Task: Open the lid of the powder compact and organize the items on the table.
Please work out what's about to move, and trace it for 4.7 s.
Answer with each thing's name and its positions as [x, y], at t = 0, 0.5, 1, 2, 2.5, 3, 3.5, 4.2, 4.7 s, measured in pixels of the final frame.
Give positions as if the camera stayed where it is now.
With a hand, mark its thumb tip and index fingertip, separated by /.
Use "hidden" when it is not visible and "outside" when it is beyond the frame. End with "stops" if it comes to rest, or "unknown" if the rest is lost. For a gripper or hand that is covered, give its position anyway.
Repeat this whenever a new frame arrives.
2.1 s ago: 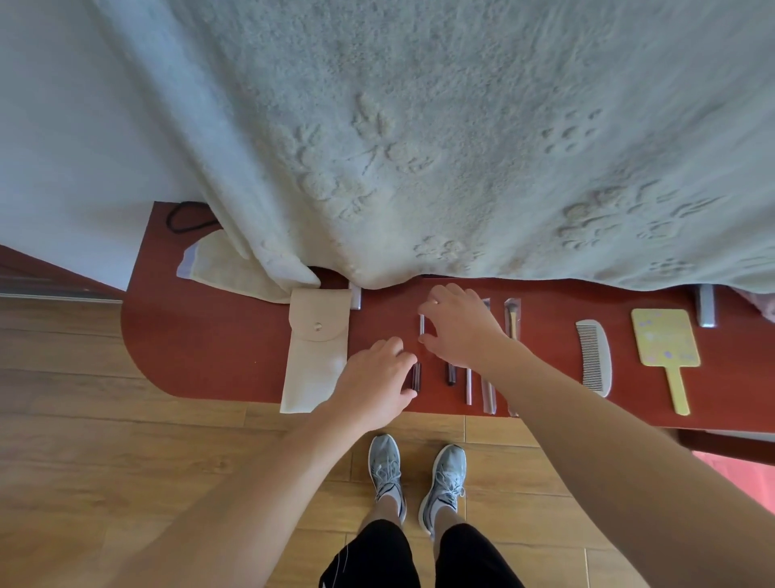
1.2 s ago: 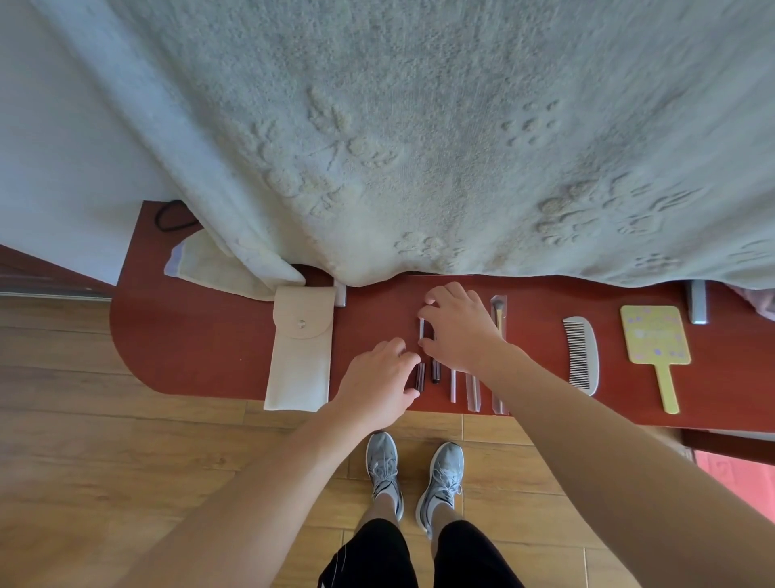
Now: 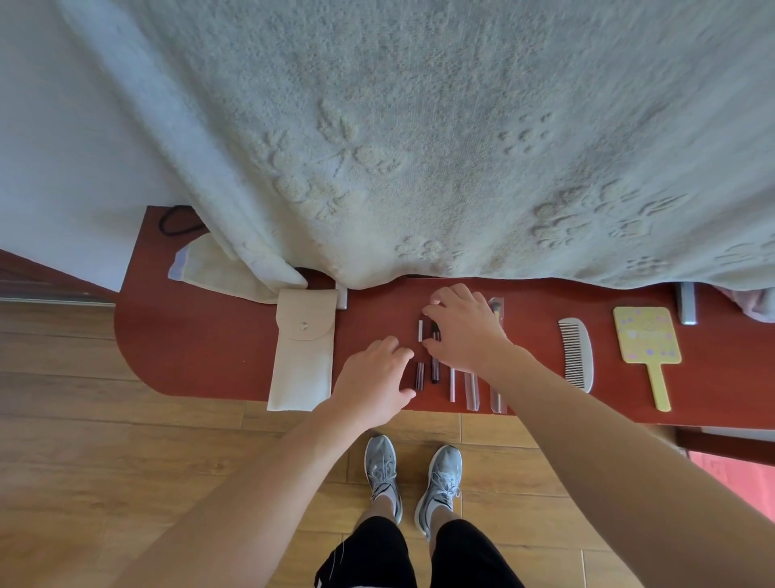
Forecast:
cream snap-button pouch: [303, 349] [303, 349] [304, 352] [304, 350] [317, 355] [374, 348] [379, 345] stops
left hand: [419, 380]/[413, 342] [363, 360]/[345, 326] [341, 363]/[313, 344] [337, 373]/[300, 327] [340, 374]/[308, 336] [392, 366]/[363, 328] [405, 366]/[370, 328] [396, 361]/[372, 331] [396, 356]/[371, 326]
right hand: [426, 338]/[426, 312] [508, 363]/[506, 318] [516, 387]/[520, 340] stops

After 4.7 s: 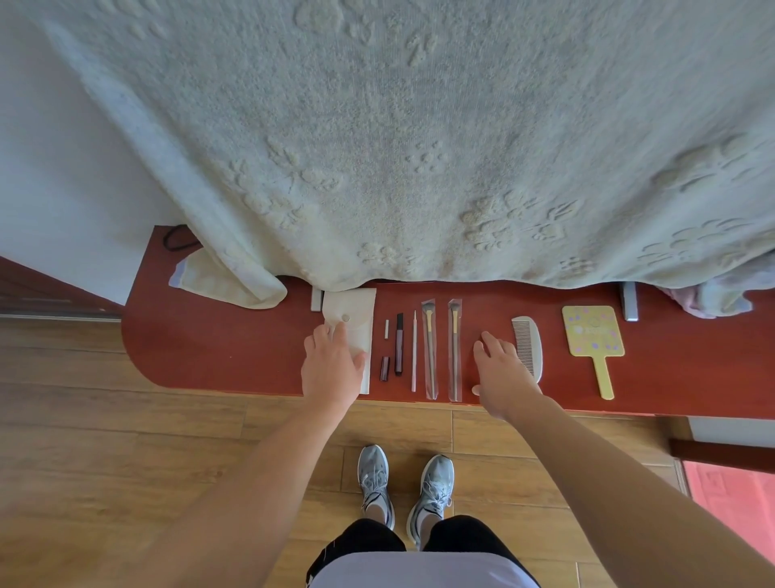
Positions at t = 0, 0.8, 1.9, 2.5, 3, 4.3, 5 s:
white comb: [528, 348] [528, 348] [528, 348] [533, 346] [529, 344] [483, 341] [483, 340]
yellow hand mirror: [595, 339] [595, 339] [595, 339] [598, 339] [596, 336] [540, 336] [530, 332]
left hand: [362, 350]/[341, 324] [362, 350]/[341, 324] [467, 343]/[451, 302] [554, 365]/[534, 336] [544, 363]/[531, 337] [497, 358]/[486, 334] [498, 357]/[486, 333]
right hand: [471, 383]/[477, 336] [471, 383]/[477, 335] [554, 375]/[568, 350] [602, 376]/[610, 343] [606, 378]/[605, 350] [548, 374]/[550, 346] [537, 370]/[540, 340]

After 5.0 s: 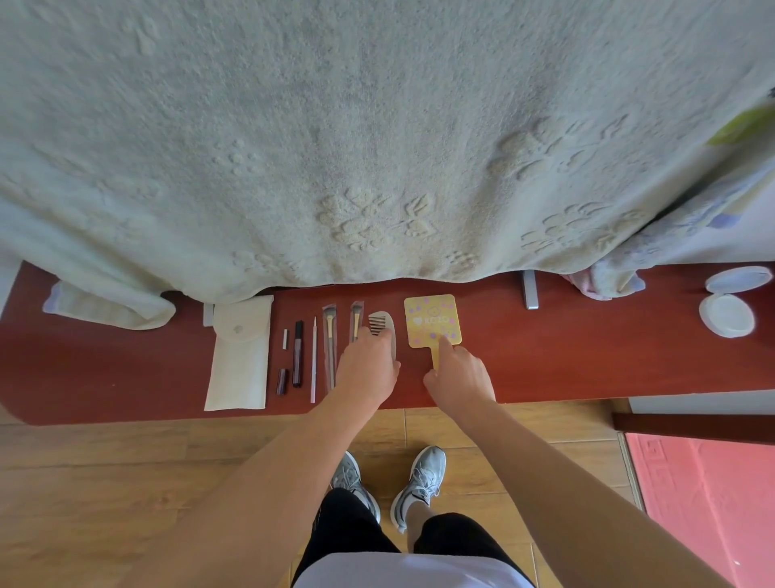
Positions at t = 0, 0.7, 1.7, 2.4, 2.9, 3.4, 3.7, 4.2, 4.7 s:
left hand: [399, 358]/[387, 334] [399, 358]/[387, 334] [382, 335]/[375, 307] [492, 354]/[481, 307] [650, 372]/[631, 320] [710, 334]/[691, 294] [707, 345]/[688, 300] [691, 356]/[673, 306] [694, 354]/[675, 305]
right hand: [437, 368]/[442, 337] [436, 365]/[443, 335] [454, 360]/[467, 341] [642, 398]/[650, 384] outside outside [768, 340]/outside [729, 337]/[746, 301] [726, 338]/[737, 305]

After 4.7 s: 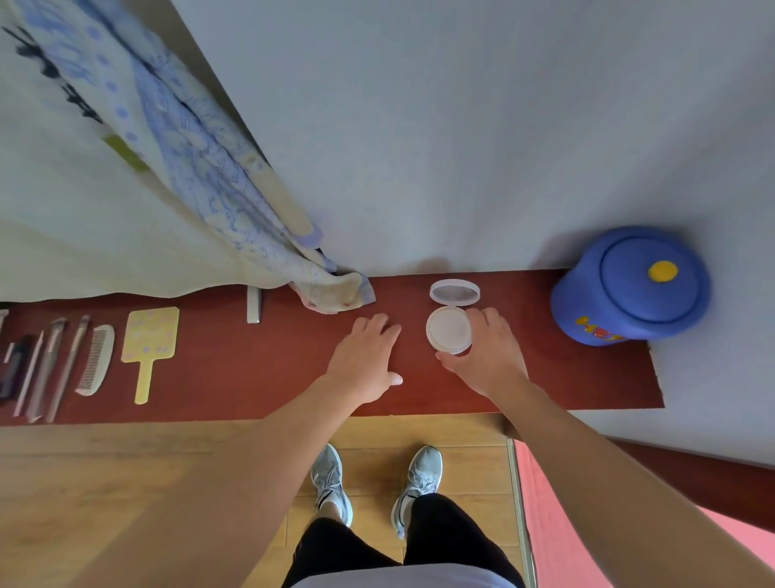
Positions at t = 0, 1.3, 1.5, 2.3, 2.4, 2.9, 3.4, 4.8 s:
white round powder compact: [451, 319] [230, 336] [210, 332] [202, 338] stops
left hand: [403, 372]/[397, 319] [188, 400]/[190, 368] [182, 400]/[179, 379] [180, 397]/[176, 381] [181, 397]/[177, 379] [182, 397]/[176, 381] [180, 398]/[175, 383] [169, 413]/[135, 381]
right hand: [438, 355]/[465, 319] [217, 376]/[247, 333] [197, 370]/[228, 328] [189, 374]/[220, 338] [189, 375]/[220, 338] [183, 379]/[220, 335] [186, 365]/[217, 294] [221, 371]/[224, 311]

